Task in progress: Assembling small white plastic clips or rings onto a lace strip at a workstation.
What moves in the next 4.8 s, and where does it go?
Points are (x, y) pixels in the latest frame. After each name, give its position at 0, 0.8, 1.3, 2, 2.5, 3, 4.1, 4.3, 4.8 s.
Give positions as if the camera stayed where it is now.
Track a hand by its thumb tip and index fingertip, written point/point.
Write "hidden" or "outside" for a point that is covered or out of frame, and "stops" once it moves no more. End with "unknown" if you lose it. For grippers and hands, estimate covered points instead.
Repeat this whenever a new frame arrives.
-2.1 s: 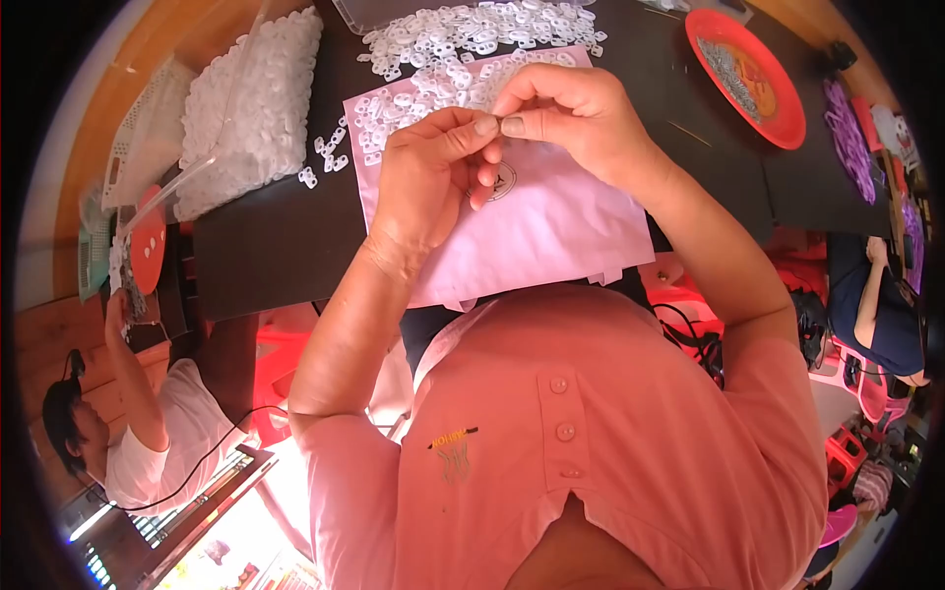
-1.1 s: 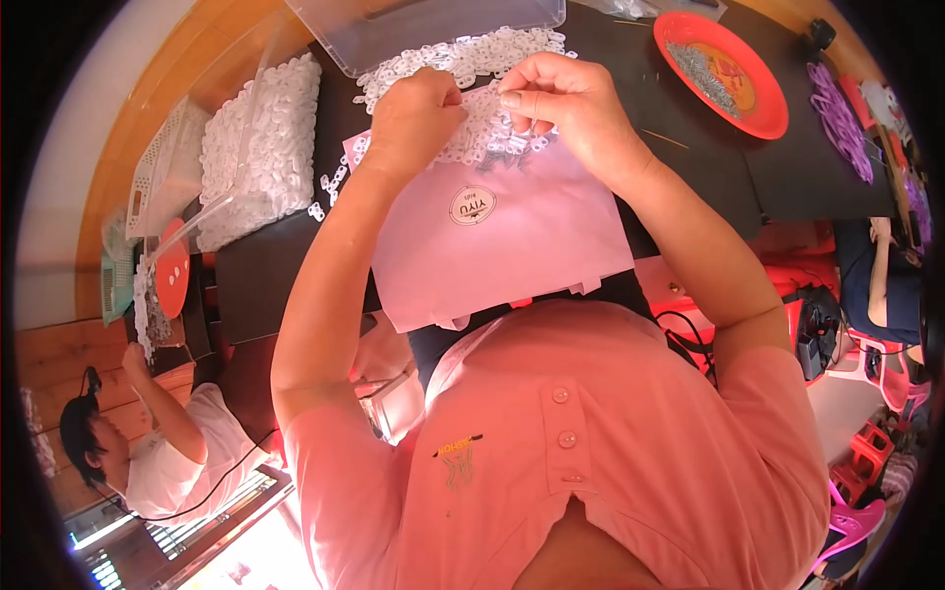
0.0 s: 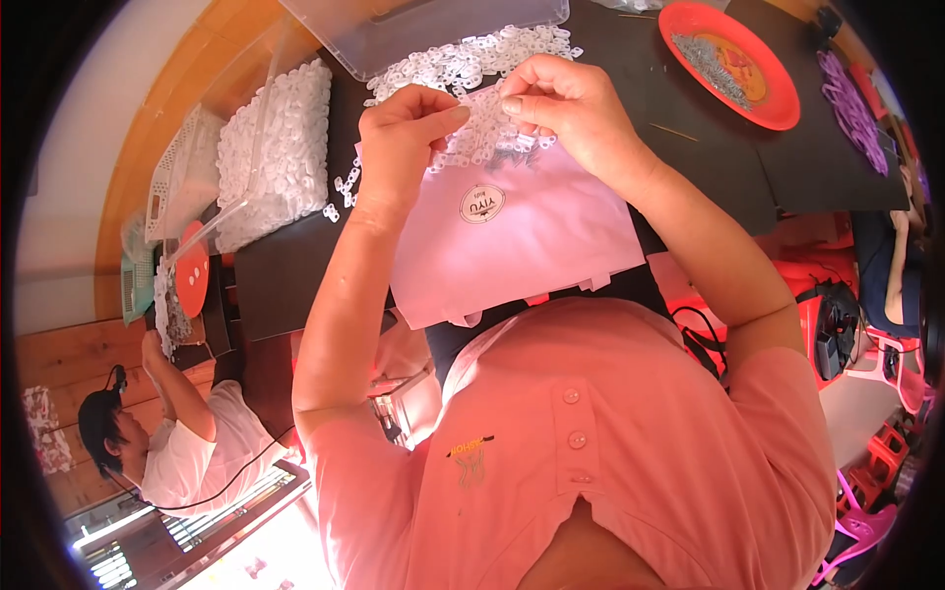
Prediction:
white plastic clip half: (501, 102) (461, 109) (491, 79) (493, 71) (495, 74) (481, 96) (471, 112) stops
left hand: (461, 116)/(456, 112) (460, 127)/(465, 131) (455, 104)/(451, 93) (462, 102)/(459, 95) (465, 95)/(469, 97) (474, 116)/(485, 114) (476, 122)/(464, 123) (476, 126)/(466, 124) (475, 121)/(478, 113)
right hand: (509, 104)/(512, 107) (472, 108)/(472, 105) (501, 80)/(502, 79) (502, 75)/(506, 78) (501, 75)/(506, 78) (490, 92)/(486, 90) (484, 103)/(481, 107) stops

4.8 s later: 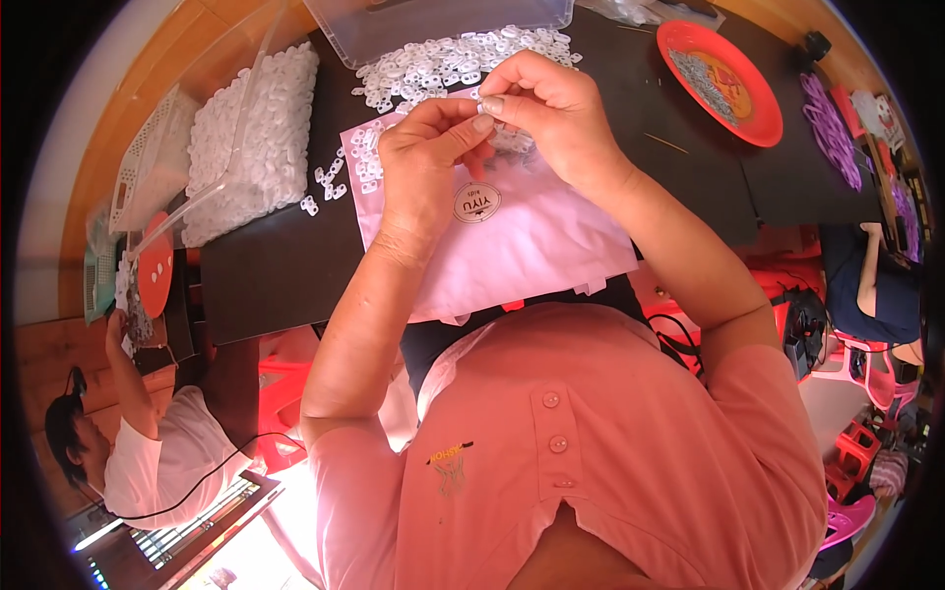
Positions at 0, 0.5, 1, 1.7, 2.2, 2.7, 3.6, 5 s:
white plastic clip half: (480, 103) (474, 105) (474, 106) (470, 119) (469, 110) (466, 117) (362, 92) (443, 94)
left hand: (478, 116)/(480, 109) (462, 110)/(467, 113) (466, 116)/(469, 118) (464, 118)/(469, 123) (463, 116)/(468, 119) (462, 118)/(465, 124) (350, 101)/(361, 102) (443, 100)/(448, 104)
right hand: (491, 103)/(491, 98) (493, 103)/(489, 96) (498, 105)/(490, 96) (489, 120)/(481, 113) (497, 107)/(485, 100) (475, 123)/(475, 121) (456, 164)/(444, 159) (470, 86)/(456, 77)

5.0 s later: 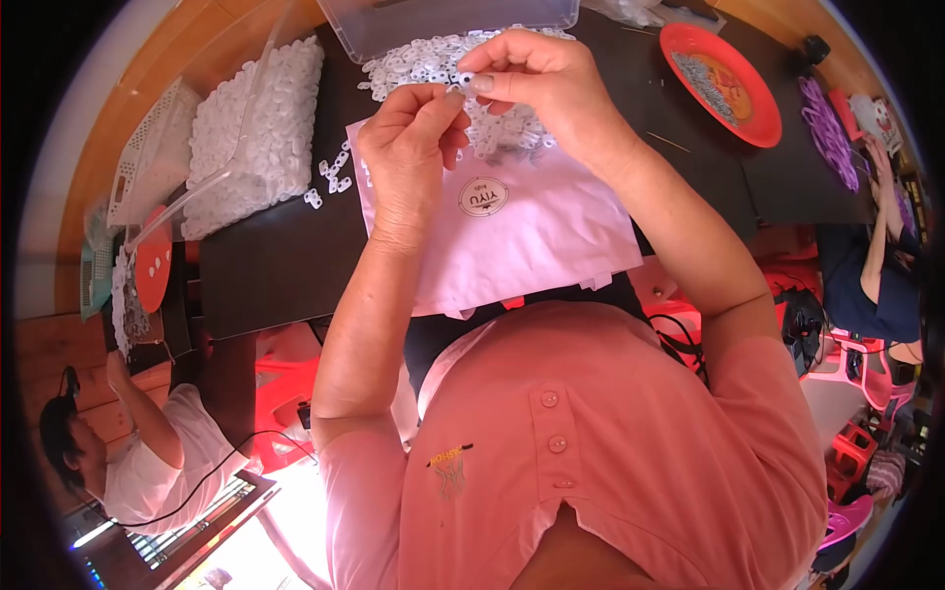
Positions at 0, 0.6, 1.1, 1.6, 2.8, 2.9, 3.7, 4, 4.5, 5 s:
white plastic clip half: (452, 88) (473, 108) (477, 112) (477, 120) (477, 114) (478, 114) (473, 124) (473, 132) (465, 136) (376, 103)
white plastic clip half: (465, 81) (478, 98) (476, 102) (476, 112) (475, 106) (476, 107) (472, 117) (471, 127) (464, 132) (378, 96)
left hand: (451, 95)/(456, 99) (491, 116)/(475, 82) (500, 120)/(476, 88) (499, 127)/(475, 98) (495, 128)/(472, 91) (496, 127)/(473, 91) (508, 132)/(477, 102) (507, 140)/(475, 117) (502, 144)/(473, 120) (393, 99)/(354, 73)
right hand: (479, 82)/(465, 72) (490, 88)/(473, 69) (487, 88)/(486, 108) (484, 98)/(492, 121) (483, 90)/(488, 113) (484, 91)/(489, 115) (478, 105)/(481, 127) (479, 113)/(483, 136) (477, 115)/(484, 140) (511, 65)/(504, 90)

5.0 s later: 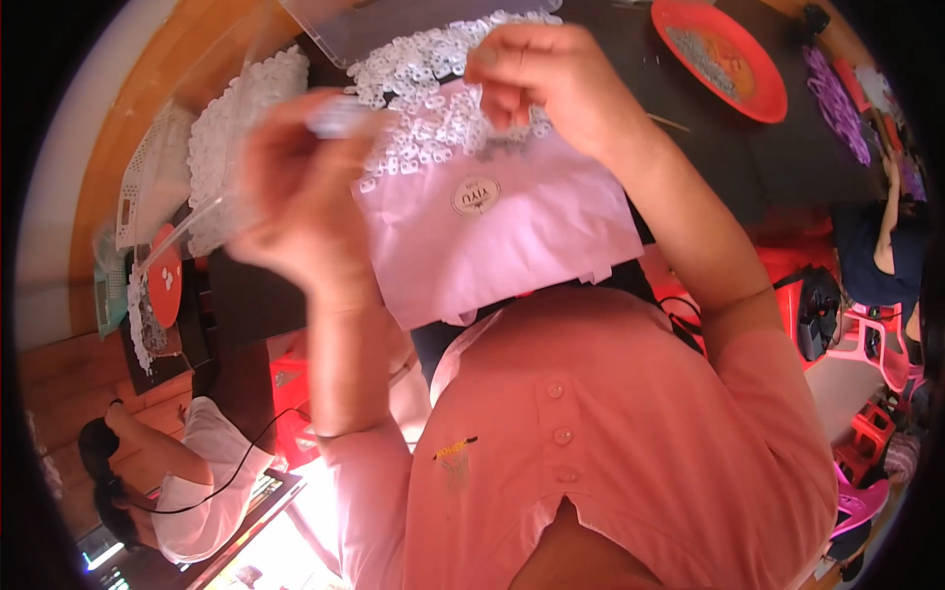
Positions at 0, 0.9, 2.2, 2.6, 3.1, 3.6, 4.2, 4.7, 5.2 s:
white plastic clip half: hidden (465, 68) (453, 106) (455, 104) (460, 98) (450, 87) (448, 105) (436, 109) (428, 102)
left hand: (357, 115)/(312, 97) (469, 151)/(462, 148) (443, 146)/(435, 135) (453, 114)/(444, 97) (456, 111)/(460, 112) (414, 98)/(427, 98) (438, 107)/(439, 106) (429, 115)/(433, 113) (419, 108)/(424, 106)
right hand: (478, 59)/(476, 86) (473, 69)/(494, 90) (467, 106)/(463, 105) (461, 95)/(462, 90) (472, 84)/(467, 76) (472, 85)/(466, 77) (470, 106)/(464, 104) (441, 67)/(442, 70) (433, 55)/(421, 50)

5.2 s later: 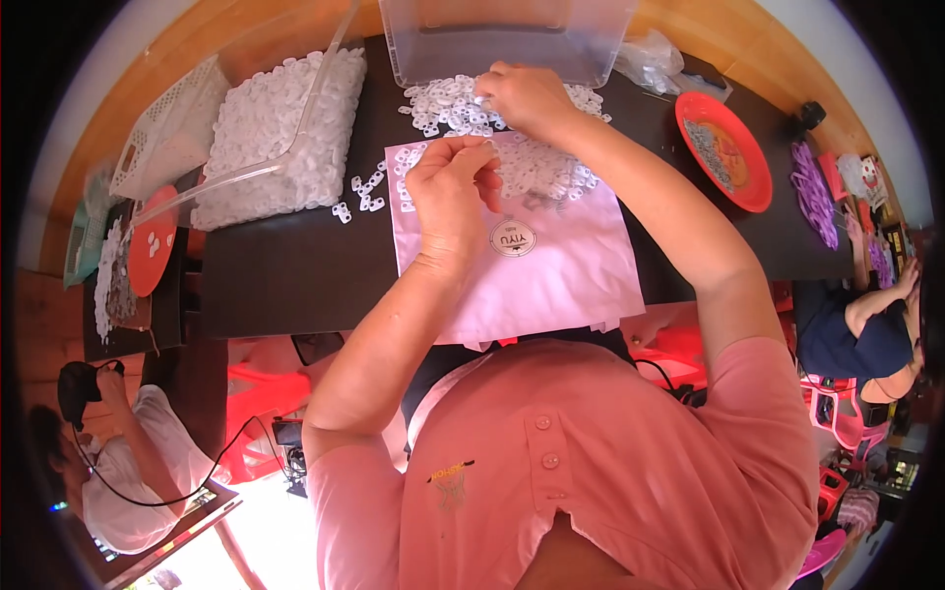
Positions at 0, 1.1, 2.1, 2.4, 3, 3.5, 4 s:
white plastic clip half: (492, 143) (497, 142) (520, 157) (528, 165) (531, 172) (527, 185) (519, 188)
white plastic clip half: (480, 99) (516, 128) (526, 149) (529, 158) (532, 165) (527, 180) (519, 184)
left hand: (484, 147)/(485, 145) (493, 144)/(492, 143) (516, 160)/(515, 138) (535, 172)/(526, 139) (544, 185)/(529, 153) (548, 197)/(526, 171) (546, 201)/(523, 172)
right hand: (491, 101)/(480, 93) (524, 129)/(521, 139) (531, 141)/(534, 155) (534, 145)/(540, 165) (539, 157)/(542, 174) (535, 179)/(534, 188) (534, 178)/(537, 195)

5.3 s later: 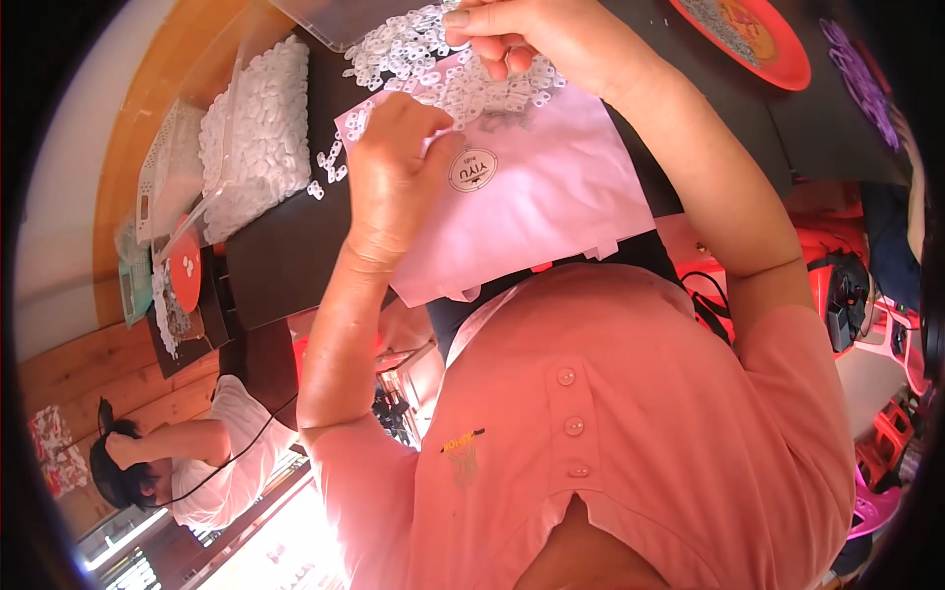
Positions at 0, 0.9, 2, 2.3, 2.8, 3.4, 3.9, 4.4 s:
white plastic clip half: (446, 21) (440, 43) (462, 96) (453, 77) stops
left hand: (446, 140)/(439, 129) (478, 126)/(477, 121) (440, 114)/(448, 107) (453, 123)/(446, 115) (438, 137)/(432, 132) (435, 104)/(438, 97) (445, 104)/(442, 99) (442, 107)/(437, 103)
right hand: (448, 15)/(468, 41) (444, 45)/(464, 60) (479, 89)/(470, 83) (468, 68)/(469, 65) stops

